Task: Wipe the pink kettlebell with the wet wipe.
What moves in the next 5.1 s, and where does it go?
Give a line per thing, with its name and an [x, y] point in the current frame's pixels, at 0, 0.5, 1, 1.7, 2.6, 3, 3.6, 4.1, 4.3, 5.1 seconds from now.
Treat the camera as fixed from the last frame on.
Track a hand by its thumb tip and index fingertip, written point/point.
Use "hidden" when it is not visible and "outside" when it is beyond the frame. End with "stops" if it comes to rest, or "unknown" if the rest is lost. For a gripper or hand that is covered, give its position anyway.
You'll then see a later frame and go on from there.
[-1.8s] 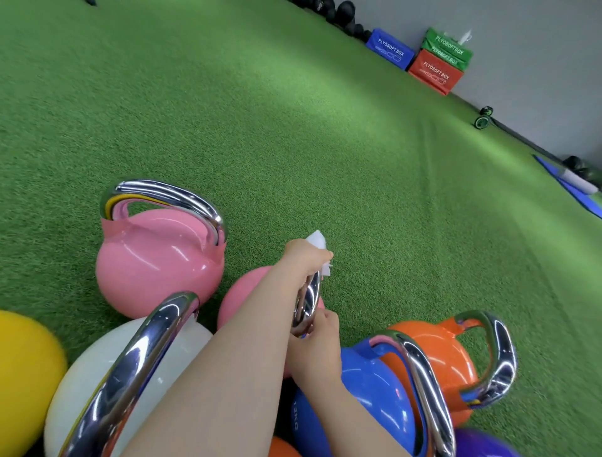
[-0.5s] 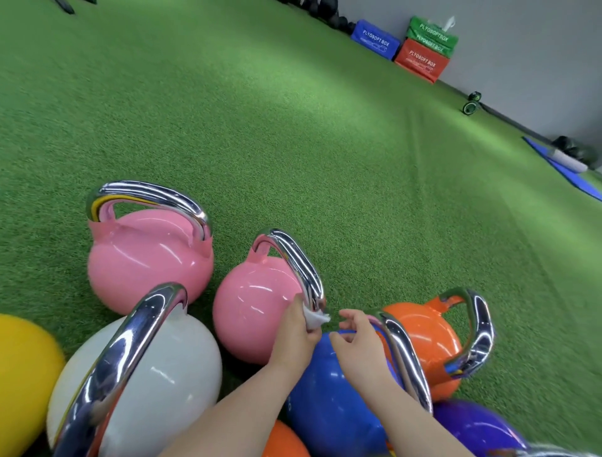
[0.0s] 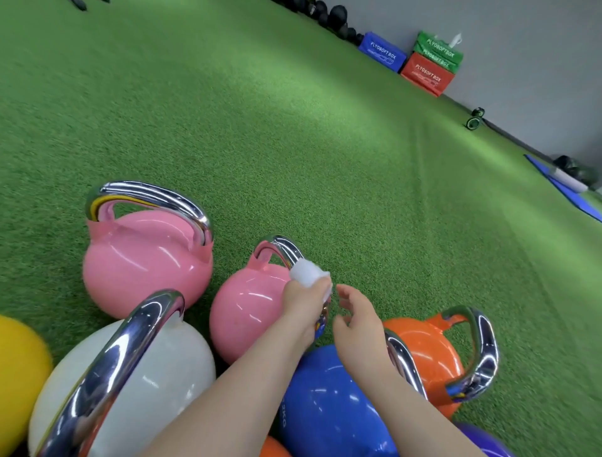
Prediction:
white wet wipe: [308, 273] [289, 248] [298, 271] [290, 249] [283, 242] [280, 240] [283, 242] [286, 245] [279, 240] [243, 298]
pink kettlebell with chrome handle: [256, 307] [256, 307] [256, 307] [256, 307] [256, 307] [256, 307] [256, 307] [256, 307] [262, 311] [265, 318]
left hand: [329, 278]/[321, 282] [309, 259]/[307, 257] [291, 263]/[309, 232] [298, 241]/[296, 245] [281, 272]/[272, 263] [281, 247]/[282, 245] [283, 267]/[273, 261] [291, 242]/[292, 245] [283, 252]/[281, 249] [265, 284]/[257, 270]
right hand: [341, 317]/[335, 283] [314, 280]/[297, 245] [321, 275]/[297, 252] [292, 234]/[289, 255] [273, 235]/[270, 261] [293, 211]/[280, 248] [280, 235]/[272, 261] [304, 230]/[284, 249] [300, 241]/[286, 244] [274, 334]/[267, 297]

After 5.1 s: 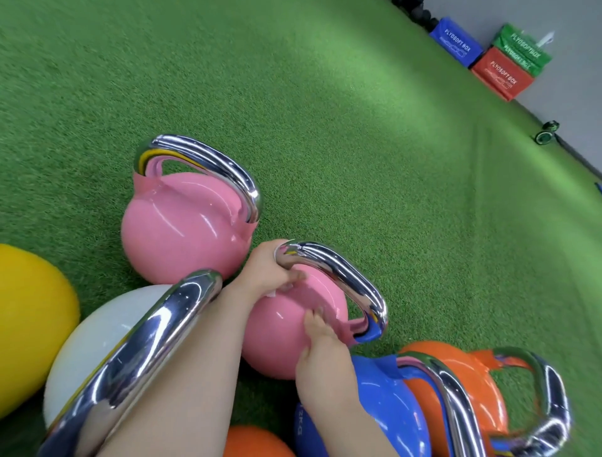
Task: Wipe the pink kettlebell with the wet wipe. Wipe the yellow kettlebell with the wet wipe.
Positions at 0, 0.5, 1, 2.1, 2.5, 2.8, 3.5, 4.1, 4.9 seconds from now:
white wet wipe: [280, 288] [269, 275] [386, 342] outside outside outside outside outside outside
pink kettlebell with chrome handle: [299, 315] [297, 307] [289, 303] stops
left hand: [305, 278]/[301, 261] [291, 288]/[260, 272] [386, 331]/[374, 335] outside outside outside outside outside outside
right hand: [308, 336]/[306, 293] [306, 347]/[309, 298] [369, 433]/[337, 395] outside outside outside outside outside outside

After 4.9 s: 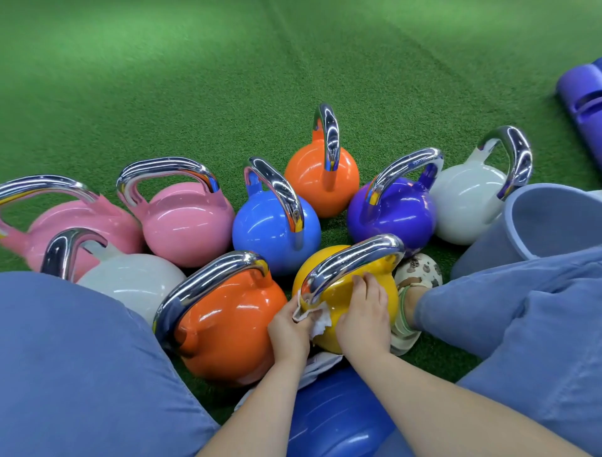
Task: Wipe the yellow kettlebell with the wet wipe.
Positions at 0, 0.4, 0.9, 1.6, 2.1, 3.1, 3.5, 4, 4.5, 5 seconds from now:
white wet wipe: [316, 318] [326, 305] [306, 312] [349, 267] [349, 266] [371, 257] [345, 268] [400, 243] [366, 270] [386, 241]
left hand: [317, 307]/[320, 293] [332, 294]/[323, 284] [294, 246]/[329, 277] [374, 198]/[355, 237] [353, 218]/[355, 232] [302, 242]/[310, 242] [316, 230]/[325, 231] [331, 219]/[343, 222] [316, 214]/[330, 214] [336, 231]/[346, 234]
right hand: [347, 306]/[358, 268] [382, 292]/[372, 272] [396, 215]/[379, 211] [393, 212]/[379, 216] [339, 225]/[331, 225] [365, 249]/[363, 260] [330, 258]/[340, 265] [406, 250]/[399, 253] [335, 234]/[342, 251] [382, 240]/[385, 245]

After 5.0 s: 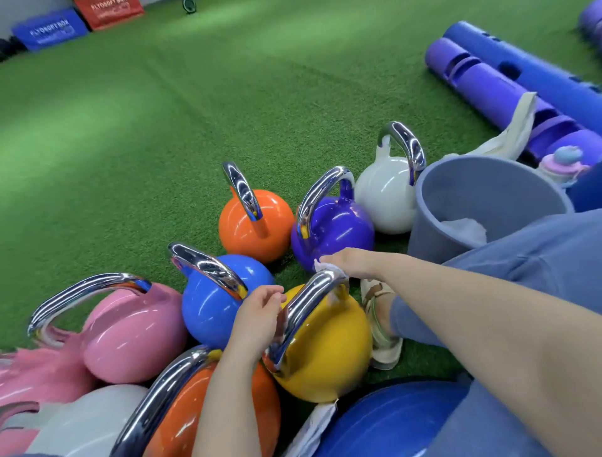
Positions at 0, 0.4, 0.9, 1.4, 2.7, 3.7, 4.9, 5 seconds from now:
white wet wipe: [329, 271] [326, 282] [336, 269] [342, 292] [330, 267] [343, 275] [331, 273] [333, 274]
left hand: [274, 289]/[286, 287] [296, 294]/[304, 297] [295, 294]/[301, 297] [295, 292]/[304, 298] [294, 290]/[303, 299] [294, 289]/[302, 296] [312, 286]/[327, 265] [315, 287]/[335, 267]
right hand: [326, 272]/[330, 275] [312, 265]/[322, 272] [327, 268]/[325, 275] [336, 294]/[337, 288] [329, 269]/[326, 269] [336, 278]/[338, 262] [341, 275]/[326, 285] [334, 269]/[313, 288]

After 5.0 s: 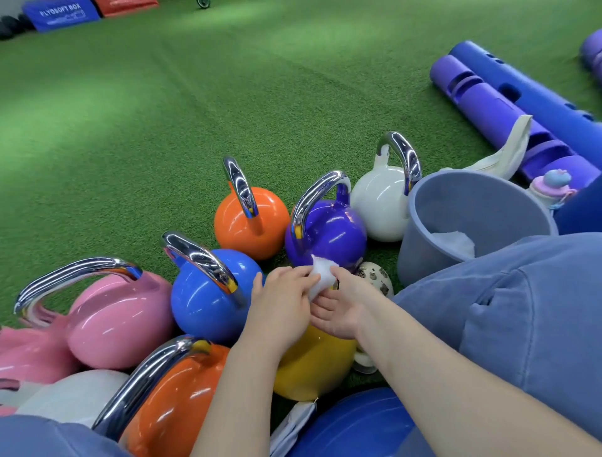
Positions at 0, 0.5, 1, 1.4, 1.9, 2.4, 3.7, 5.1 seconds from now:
white wet wipe: [322, 274] [308, 267] [316, 276] [308, 278] [282, 304] [311, 277] [274, 314] [284, 314]
left hand: [302, 286]/[324, 268] [255, 284]/[275, 269] [261, 292]/[272, 282] [254, 291]/[268, 287] [252, 307]/[267, 330] [240, 306]/[255, 314] [260, 334]/[249, 307] [283, 334]/[268, 300]
right hand: [323, 270]/[301, 287] [327, 255]/[301, 268] [317, 262]/[299, 270] [293, 270]/[296, 274] [284, 282]/[272, 301] [299, 265]/[292, 274] [260, 300]/[256, 309] [293, 342]/[270, 322]

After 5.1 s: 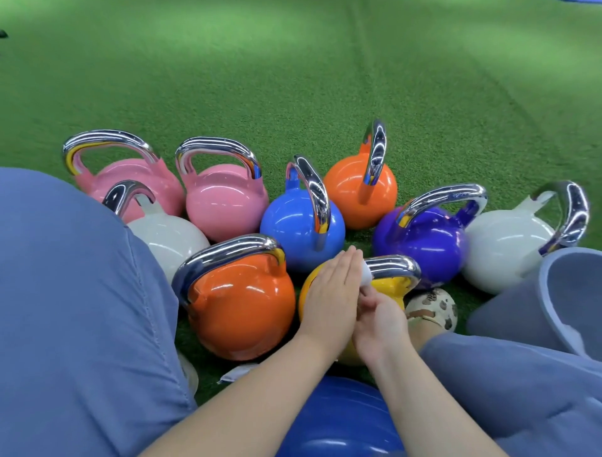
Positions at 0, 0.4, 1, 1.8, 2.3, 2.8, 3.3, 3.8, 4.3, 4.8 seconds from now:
white wet wipe: [364, 274] [323, 281] [311, 303] [306, 309] [310, 302] [327, 282] [363, 271] [419, 270] [408, 267] [397, 266]
left hand: [353, 289]/[357, 255] [332, 291]/[315, 258] [322, 307]/[305, 284] [332, 315]/[293, 301] [337, 313]/[306, 288] [338, 286]/[331, 267] [360, 296]/[347, 264] [408, 269]/[404, 269] [396, 286]/[395, 272] [389, 228]/[383, 248]
right hand: [355, 301]/[345, 274] [341, 315]/[323, 297] [342, 318]/[323, 294] [342, 310]/[329, 304] [342, 314]/[324, 293] [346, 311]/[334, 283] [361, 303]/[363, 275] [411, 300]/[415, 294] [403, 277]/[410, 243] [399, 262]/[395, 261]

